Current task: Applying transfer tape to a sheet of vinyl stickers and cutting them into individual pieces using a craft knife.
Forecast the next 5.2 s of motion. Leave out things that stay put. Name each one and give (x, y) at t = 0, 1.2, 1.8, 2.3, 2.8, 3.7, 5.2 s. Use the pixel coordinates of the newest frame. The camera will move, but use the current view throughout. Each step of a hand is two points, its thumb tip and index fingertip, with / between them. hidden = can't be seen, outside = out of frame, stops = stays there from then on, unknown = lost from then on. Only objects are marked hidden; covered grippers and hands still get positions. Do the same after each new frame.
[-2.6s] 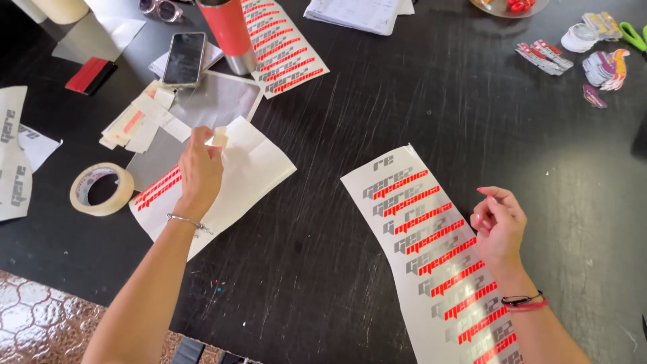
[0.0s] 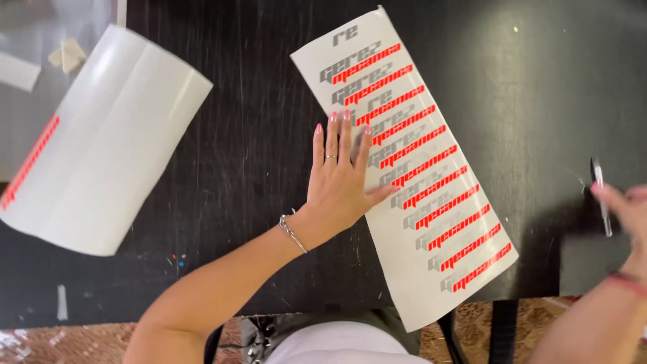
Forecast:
white sheet of red and grey vinyl stickers: (406, 172) (397, 155) (394, 149) (392, 146) (390, 144) (390, 144) (394, 148)
silver craft knife: hidden (410, 95) (404, 131) (397, 142) (394, 141) (395, 140) (459, 98)
left hand: (399, 189)/(367, 126) (393, 183)/(364, 129) (382, 156)/(347, 110) (377, 149)/(348, 107) (375, 144)/(348, 106) (375, 145)/(347, 105) (376, 153)/(348, 101)

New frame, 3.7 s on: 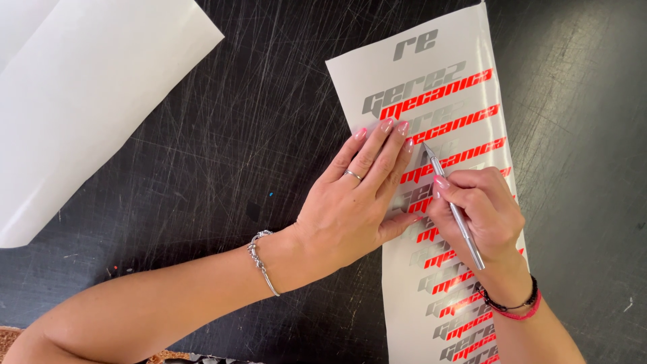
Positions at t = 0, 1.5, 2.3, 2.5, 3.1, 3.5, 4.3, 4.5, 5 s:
silver craft knife: (453, 206) (568, 189) (554, 173) (545, 177) (534, 175) (530, 171) (524, 161) (485, 193) (443, 179)
left hand: (427, 209)/(411, 141) (423, 215)/(415, 138) (430, 221)/(413, 142) (425, 210)/(401, 137) (418, 208)/(381, 174) (414, 205)/(383, 169) (409, 203)/(380, 174) (411, 202)/(383, 171) (407, 188)/(391, 162)
right hand: (443, 179)/(442, 185) (553, 163)/(562, 162) (546, 149)/(550, 147) (541, 154)/(536, 151) (529, 155)/(527, 157) (533, 160)/(525, 156) (514, 158)/(521, 151) (486, 187)/(483, 161) (445, 188)/(441, 171)

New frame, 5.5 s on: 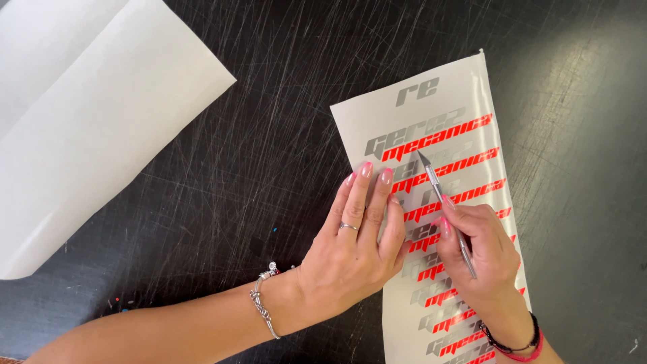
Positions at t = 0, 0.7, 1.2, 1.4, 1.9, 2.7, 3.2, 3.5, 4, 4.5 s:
white sheet of red and grey vinyl stickers: (435, 229) (435, 229) (435, 229) (436, 230) (436, 230) (462, 283) (457, 281) (445, 269) (447, 259) (444, 256)
silver craft knife: (447, 214) (446, 211) (446, 212) (447, 213) (447, 212) (583, 256) outside (462, 181) (431, 183) (430, 181)
left hand: (408, 229)/(395, 201) (410, 230)/(395, 200) (411, 230)/(396, 199) (410, 230)/(395, 200) (410, 230)/(396, 199) (408, 248)/(403, 154) (407, 247)/(382, 164) (383, 189)/(377, 140) (380, 128)/(385, 104) (382, 125)/(389, 100)
right hand: (447, 224)/(445, 205) (445, 222)/(443, 203) (447, 223)/(445, 204) (447, 225)/(445, 204) (447, 224)/(444, 205) outside outside/(644, 217) (448, 183)/(456, 167) (427, 191)/(422, 181) (429, 190)/(423, 184)

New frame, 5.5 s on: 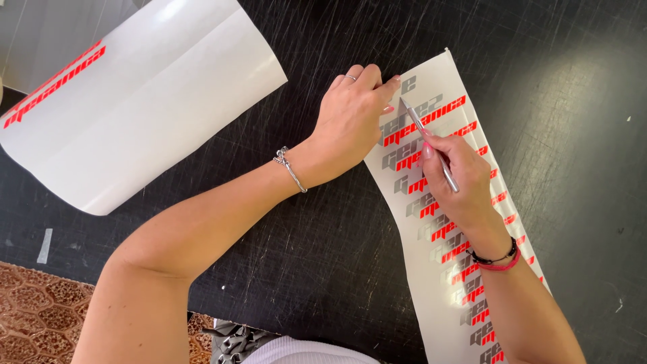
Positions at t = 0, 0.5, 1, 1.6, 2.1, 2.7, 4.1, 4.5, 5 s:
white sheet of red and grey vinyl stickers: (443, 212) (442, 211) (443, 211) (447, 211) (450, 214) (433, 208) (422, 186) stops
silver craft knife: (429, 144) (428, 141) (428, 140) (439, 138) (574, 130) (432, 248) (422, 237) stops
grey vinyl letter e: (408, 84) (408, 84) (410, 83) (422, 82) (572, 47) (411, 190) (395, 184) stops
left hand: (370, 103)/(395, 78) (375, 104)/(396, 77) (372, 104)/(402, 83) (371, 104)/(418, 77) (414, 213)/(412, 127) (392, 221)/(381, 142) stops
right hand: (429, 150)/(422, 141) (427, 149)/(423, 136) (425, 149)/(424, 136) (435, 149)/(434, 130) (576, 163)/(530, 173) (428, 256)/(431, 248) (423, 250)/(421, 238) stops

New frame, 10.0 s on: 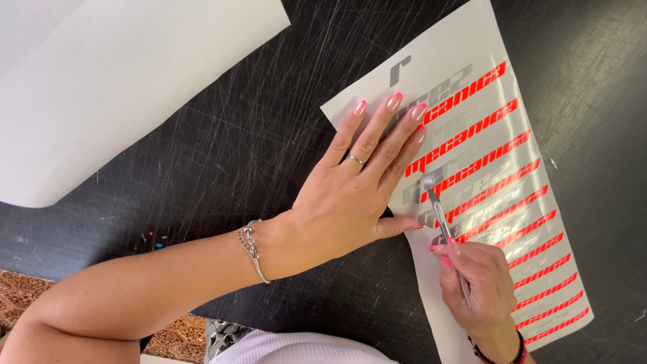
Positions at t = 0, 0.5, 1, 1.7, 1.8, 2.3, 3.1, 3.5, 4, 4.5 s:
left hand: (426, 225)/(423, 127) (425, 223)/(423, 127) (425, 224)/(423, 126) (425, 226)/(423, 127) (425, 226)/(423, 127) (425, 226)/(422, 127) (426, 225)/(423, 127) (425, 225)/(422, 127) (426, 225)/(423, 126) (418, 225)/(436, 168)

